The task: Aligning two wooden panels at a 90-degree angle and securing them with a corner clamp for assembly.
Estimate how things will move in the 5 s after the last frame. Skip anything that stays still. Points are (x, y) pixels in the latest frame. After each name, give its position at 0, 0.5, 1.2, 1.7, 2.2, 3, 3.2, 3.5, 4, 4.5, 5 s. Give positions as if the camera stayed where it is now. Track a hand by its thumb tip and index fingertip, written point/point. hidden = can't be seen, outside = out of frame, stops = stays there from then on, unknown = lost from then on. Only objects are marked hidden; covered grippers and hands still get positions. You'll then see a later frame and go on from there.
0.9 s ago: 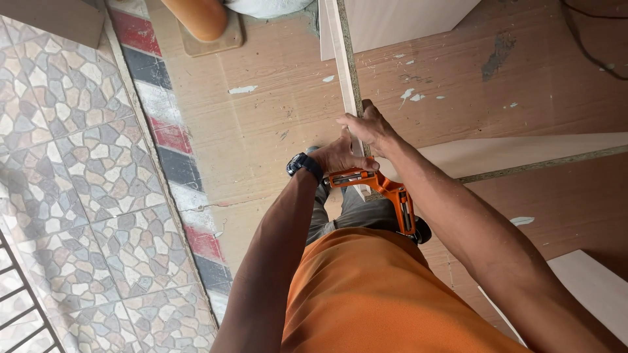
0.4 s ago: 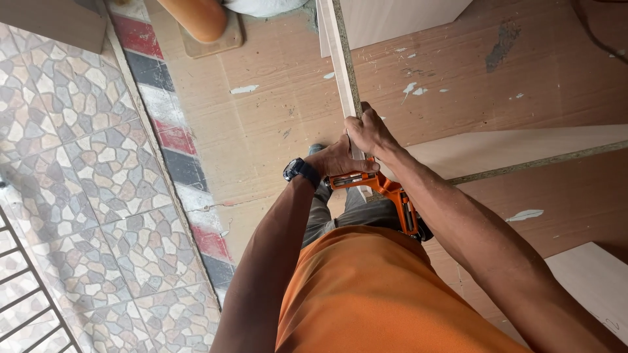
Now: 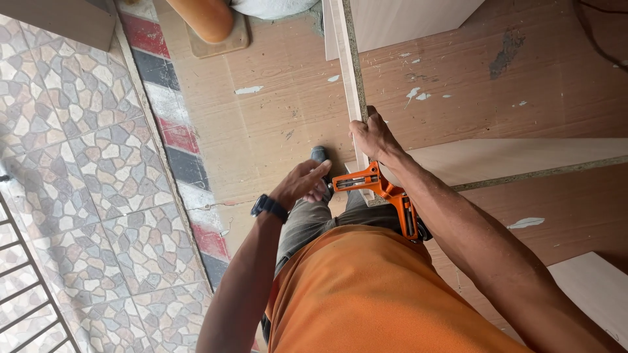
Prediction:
orange corner clamp: (381, 186) (381, 186) (380, 181) (379, 174) (378, 177) (378, 176) stops
left hand: (332, 162)/(328, 174) (338, 168)/(340, 179) (334, 178)/(332, 178) (334, 162)/(331, 174) (338, 172)/(347, 185) (339, 191)/(332, 189) (338, 190)/(329, 187) (340, 189)/(329, 185) (342, 187)/(328, 184) (344, 182)/(329, 178) (342, 177)/(327, 179)
right hand: (354, 133)/(359, 124) (355, 133)/(359, 124) (353, 129)/(356, 119) (353, 127)/(358, 121) (352, 128)/(360, 121) (349, 128)/(354, 118) (348, 122)/(351, 119) (350, 120)/(353, 117) (350, 122)/(352, 118) (349, 119)/(350, 117) (348, 125)/(350, 125)

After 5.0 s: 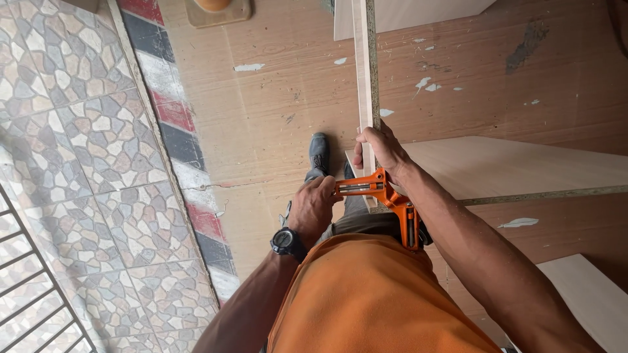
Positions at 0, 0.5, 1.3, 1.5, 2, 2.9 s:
light laminated wooden panel: (368, 80) (369, 80) (372, 90) (373, 86) (375, 94) (371, 86)
left hand: (346, 195)/(330, 195) (343, 202)/(334, 197) (381, 215)/(366, 201) (379, 216)/(369, 204) (384, 210)/(378, 205) (361, 214)/(367, 188)
right hand: (356, 139)/(358, 136) (356, 129)/(361, 129) (361, 136)/(361, 134) (362, 136)/(362, 136) (369, 117)/(363, 122) (383, 118)/(381, 119)

